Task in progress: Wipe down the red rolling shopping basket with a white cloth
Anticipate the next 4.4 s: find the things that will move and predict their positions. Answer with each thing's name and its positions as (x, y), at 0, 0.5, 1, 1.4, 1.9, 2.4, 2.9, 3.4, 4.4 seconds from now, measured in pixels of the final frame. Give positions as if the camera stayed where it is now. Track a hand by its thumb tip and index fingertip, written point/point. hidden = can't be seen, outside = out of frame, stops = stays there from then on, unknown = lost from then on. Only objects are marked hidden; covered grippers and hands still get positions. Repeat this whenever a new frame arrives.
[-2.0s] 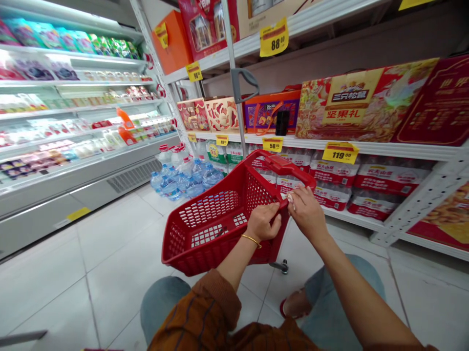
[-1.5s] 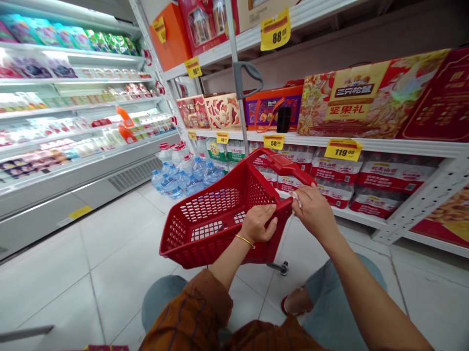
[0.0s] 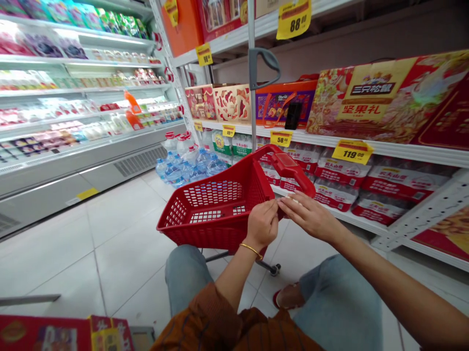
red rolling shopping basket: (233, 210) (232, 211) (230, 212) (229, 211) (229, 211) (228, 210) (230, 207) (230, 204) (227, 196)
small white cloth: (283, 201) (286, 201) (299, 197) (285, 203) (293, 202) (303, 197) (295, 203) (298, 194) (266, 222)
left hand: (275, 214)/(283, 203) (276, 219)/(279, 205) (275, 216)/(279, 207) (273, 217)/(279, 209) (275, 217)/(278, 210) (274, 217)/(278, 211) (272, 219)/(276, 213) (270, 219)/(274, 213) (236, 217)/(243, 210)
right hand: (291, 215)/(277, 208) (283, 216)/(272, 208) (294, 211)/(288, 204) (283, 220)/(275, 214) (288, 217)/(283, 212) (300, 210)/(295, 204) (289, 217)/(286, 213) (302, 202)/(298, 202) (262, 219)/(258, 217)

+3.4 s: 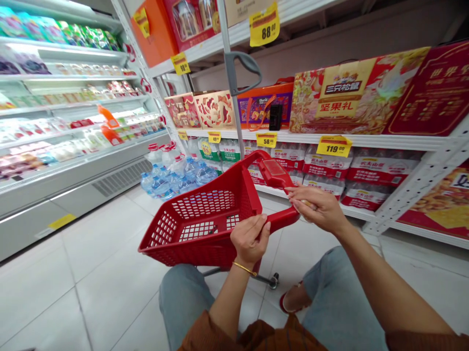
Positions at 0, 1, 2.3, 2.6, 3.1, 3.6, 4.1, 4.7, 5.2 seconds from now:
red rolling shopping basket: (224, 214) (219, 206) (218, 214) (218, 213) (213, 214) stops
small white cloth: (291, 195) (263, 229) (268, 232) (257, 228) (258, 205) (248, 226) (251, 202) (238, 212) (237, 213)
left hand: (266, 225)/(270, 218) (231, 228)/(238, 218) (252, 236)/(256, 232) (250, 238)/(254, 236) (248, 235)/(250, 231) (246, 237)/(251, 234) (236, 235)/(242, 234) (212, 241)/(219, 240) (242, 237)/(239, 217)
right hand: (295, 203)/(292, 203) (258, 226)/(254, 224) (263, 229)/(257, 224) (257, 236)/(251, 233) (261, 214)/(255, 213) (252, 237)/(244, 234) (255, 214)/(249, 213) (240, 225)/(232, 222) (242, 230)/(233, 223)

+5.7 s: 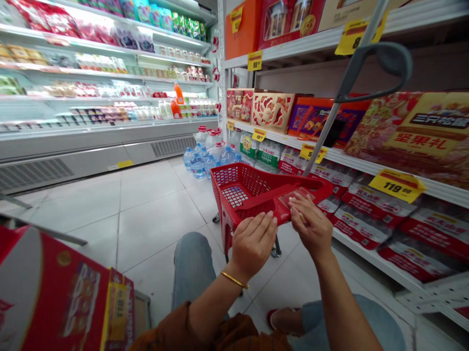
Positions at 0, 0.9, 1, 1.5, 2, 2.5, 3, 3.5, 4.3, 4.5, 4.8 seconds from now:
red rolling shopping basket: (255, 197) (255, 196) (253, 196) (252, 196) (249, 196) (247, 198) (245, 198) (243, 197) (239, 199) stops
small white cloth: (292, 202) (292, 210) (295, 208) (264, 215) (283, 205) (283, 206) (259, 200) (276, 197) (258, 209) (264, 205) (279, 204)
left hand: (275, 229)/(281, 220) (264, 232)/(268, 226) (263, 232)/(267, 226) (256, 234)/(262, 228) (250, 233)/(255, 228) (255, 225)/(261, 217) (261, 227)/(264, 213) (261, 227)/(264, 214) (255, 230)/(258, 216) stops
right hand: (293, 211)/(288, 203) (291, 214)/(289, 209) (294, 213)/(291, 207) (262, 226)/(257, 222) (282, 215)/(279, 209) (281, 213)/(278, 208) (261, 206)/(256, 203) (274, 202)/(270, 201) (262, 215)/(252, 205) (268, 210)/(259, 205) (281, 204)/(275, 199)

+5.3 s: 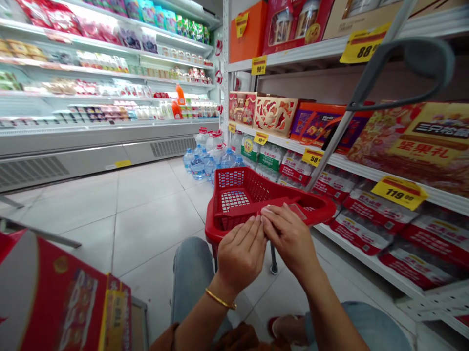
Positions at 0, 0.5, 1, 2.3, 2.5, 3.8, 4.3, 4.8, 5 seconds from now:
small white cloth: (265, 213) (291, 209) (265, 213) (290, 206) (290, 208) (291, 211) (315, 205) (287, 204) (289, 205)
left hand: (263, 239)/(267, 223) (264, 236)/(269, 222) (260, 236)/(267, 223) (276, 229)/(286, 214) (279, 232)/(287, 215) (277, 229)/(287, 219) (279, 223)/(285, 215) (275, 220)/(283, 211) (274, 219)/(283, 211)
right hand: (264, 219)/(258, 213) (291, 210)/(285, 206) (263, 223)/(257, 217) (287, 212)/(281, 207) (285, 217)/(281, 209) (285, 221)/(284, 213) (309, 212)/(307, 206) (284, 214)/(281, 206) (283, 213)/(280, 206)

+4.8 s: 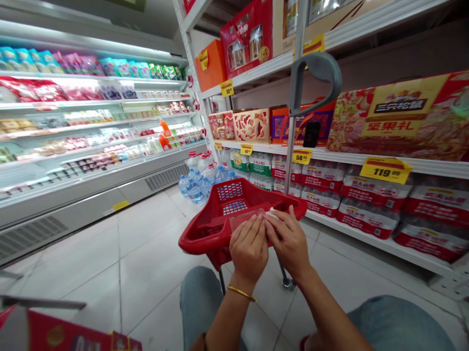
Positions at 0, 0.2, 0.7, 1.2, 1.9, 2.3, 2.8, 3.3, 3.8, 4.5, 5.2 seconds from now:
small white cloth: (270, 213) (273, 213) (293, 205) (271, 214) (293, 202) (291, 202) (290, 205) (286, 213) (283, 214) (295, 210) (282, 218)
left hand: (262, 232)/(269, 221) (262, 231)/(268, 221) (262, 229)/(268, 220) (260, 232)/(266, 222) (263, 230)/(268, 221) (258, 229)/(262, 220) (250, 227)/(254, 221) (276, 225)/(278, 213) (276, 228)/(278, 216) (276, 228)/(279, 217) (275, 232)/(278, 221)
right hand: (270, 224)/(265, 216) (270, 223)/(265, 216) (291, 211)/(288, 206) (266, 225)/(262, 218) (293, 205)/(290, 204) (290, 206)/(287, 205) (287, 211)/(282, 208) (286, 218)/(282, 212) (280, 226)/(277, 219) (295, 216)/(292, 210) (280, 228)/(275, 221)

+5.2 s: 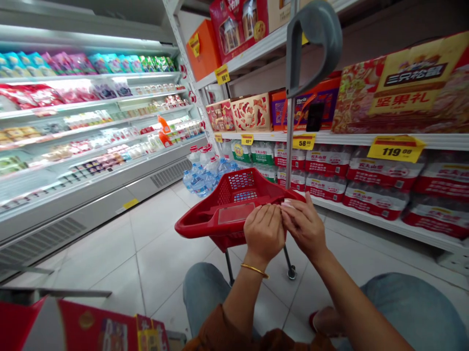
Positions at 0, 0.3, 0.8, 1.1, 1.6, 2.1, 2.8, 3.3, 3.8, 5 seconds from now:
red rolling shopping basket: (239, 207) (240, 206) (243, 205) (248, 204) (254, 202) (257, 199) stops
small white cloth: (286, 205) (297, 198) (288, 205) (289, 207) (304, 200) (302, 202) (299, 214) (297, 206) (300, 211) (297, 204)
left hand: (279, 219)/(282, 208) (280, 217)/(283, 207) (278, 221)/(282, 210) (279, 223)/(283, 212) (281, 222)/(287, 212) (273, 223)/(281, 214) (291, 229)/(296, 219) stops
right hand: (284, 214)/(279, 208) (296, 204)/(292, 202) (288, 213)/(282, 209) (286, 216)/(281, 213) (303, 198)/(300, 200) (303, 202)/(297, 203) (297, 222)/(291, 218) (300, 207)/(294, 207) (303, 212)/(296, 205) (303, 203)/(294, 203)

